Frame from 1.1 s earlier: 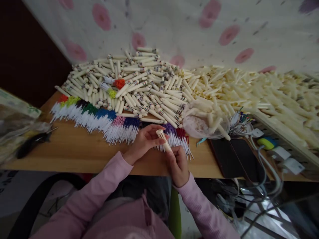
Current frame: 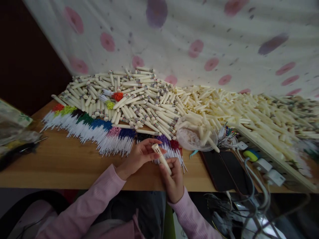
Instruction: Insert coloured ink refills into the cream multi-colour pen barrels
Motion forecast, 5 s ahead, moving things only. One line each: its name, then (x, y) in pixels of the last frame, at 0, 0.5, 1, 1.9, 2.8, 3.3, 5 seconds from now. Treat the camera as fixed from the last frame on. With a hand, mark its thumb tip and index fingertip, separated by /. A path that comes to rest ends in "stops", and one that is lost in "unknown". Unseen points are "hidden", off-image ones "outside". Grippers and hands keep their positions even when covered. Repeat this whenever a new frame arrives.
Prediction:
cream multi-colour pen barrel: (161, 158) (159, 160) (160, 162) (165, 163) (163, 163) (164, 164) hidden
left hand: (162, 155)/(160, 144) (161, 157)/(158, 142) (159, 157)/(163, 144) (166, 159)/(166, 151) (167, 157)/(161, 150) (167, 157)/(162, 151) (188, 220)/outside
right hand: (162, 164)/(164, 166) (159, 167)/(158, 162) (166, 164)/(153, 173) (169, 172)/(161, 175) (165, 171)/(161, 171) (165, 173)/(160, 170) unknown

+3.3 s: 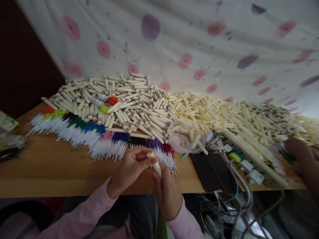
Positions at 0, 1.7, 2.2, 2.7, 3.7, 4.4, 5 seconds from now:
cream multi-colour pen barrel: (156, 165) hidden hidden hidden (160, 195) (172, 178) (173, 192)
left hand: (158, 158)/(154, 153) (176, 216)/(174, 235) (168, 232)/(171, 231) outside (168, 152)/(168, 155) (137, 165)/(138, 170) (139, 165)/(140, 165)

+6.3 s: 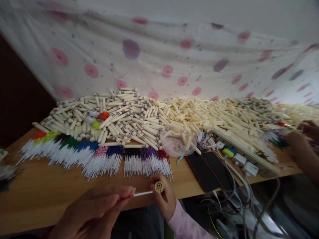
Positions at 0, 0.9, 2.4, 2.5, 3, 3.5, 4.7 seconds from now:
cream multi-colour pen barrel: (159, 187) (157, 190) (154, 180) (154, 180) (152, 181) (151, 183) (148, 184)
red-tipped ink refill: (141, 194) (154, 189) (145, 172) (145, 172) (142, 175) (141, 177) hidden
left hand: (123, 194)/(119, 196) (145, 198)/(152, 195) (143, 170)/(143, 170) (144, 170)/(143, 171) (139, 174)/(144, 176) (139, 175)/(143, 180) (141, 177)/(139, 168)
right hand: (153, 185)/(150, 185) (152, 190)/(150, 189) (148, 185)/(148, 177) (149, 185)/(149, 177) (147, 186)/(147, 179) (146, 187)/(145, 181) (144, 188)/(143, 180)

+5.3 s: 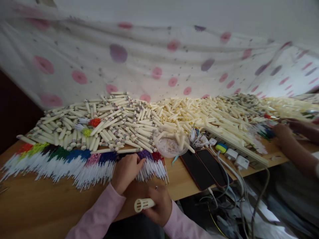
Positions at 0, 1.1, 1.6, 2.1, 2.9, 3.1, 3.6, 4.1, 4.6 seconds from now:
cream multi-colour pen barrel: (145, 204) (150, 193) (152, 192) (152, 191) (148, 187) (147, 187) (147, 187) stops
purple-tipped ink refill: hidden (142, 180) (142, 181) (142, 182) (134, 179) (134, 179) (135, 180) (138, 178) hidden
left hand: (144, 157)/(140, 164) (143, 172)/(145, 173) (138, 169)/(142, 175) (138, 172)/(142, 179) (123, 169)/(128, 173) (127, 169)/(132, 175) (123, 170)/(129, 176) (133, 172)/(138, 177) (139, 175)/(137, 170)
right hand: (141, 203)/(153, 207) (149, 193)/(146, 196) (150, 193)/(146, 197) (149, 193)/(145, 197) (142, 191)/(143, 189) (141, 192)/(143, 189) (141, 191)/(143, 188) (141, 191)/(142, 187) (142, 189)/(144, 189)

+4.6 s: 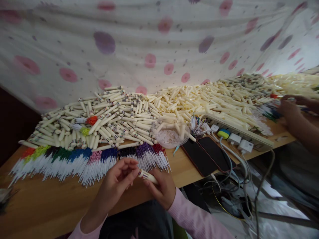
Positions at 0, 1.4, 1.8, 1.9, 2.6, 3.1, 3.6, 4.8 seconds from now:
cream multi-colour pen barrel: (148, 177) (146, 180) (147, 179) (146, 179) (148, 177) (154, 177) (155, 178) (157, 171)
black-tipped ink refill: hidden hidden hidden hidden hidden (123, 164) (144, 169) (138, 166)
left hand: (139, 169)/(137, 164) (139, 178)/(139, 163) unknown
right hand: (144, 181)/(146, 181) (142, 185)/(143, 181) (145, 182)/(147, 183) (145, 182)/(147, 183) (146, 180)/(150, 185) (146, 182)/(147, 178) (154, 182)/(148, 182) (152, 177)/(149, 170)

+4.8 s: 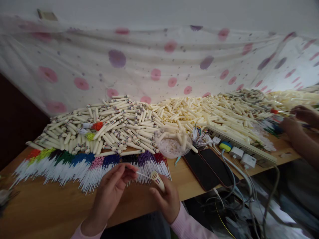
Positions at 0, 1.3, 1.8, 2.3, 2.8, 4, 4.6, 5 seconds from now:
cream multi-colour pen barrel: (158, 181) (150, 182) (149, 183) (149, 182) (148, 182) (148, 183) (147, 185) (146, 186)
black-tipped ink refill: (141, 174) (136, 176) (135, 175) (135, 176) (135, 174) (138, 177) hidden hidden
left hand: (125, 166)/(130, 168) (126, 169)/(132, 172) (126, 167)/(129, 169) (128, 168)/(131, 168) (128, 168)/(130, 168) (140, 175)/(139, 169) (138, 180)/(137, 173) (136, 180)/(137, 174)
right hand: (153, 187)/(150, 180) (149, 187)/(145, 178) (148, 188)/(144, 179) (148, 188)/(144, 179) (147, 187)/(144, 180) (145, 188)/(144, 181) (144, 190)/(144, 184) (145, 190)/(144, 185)

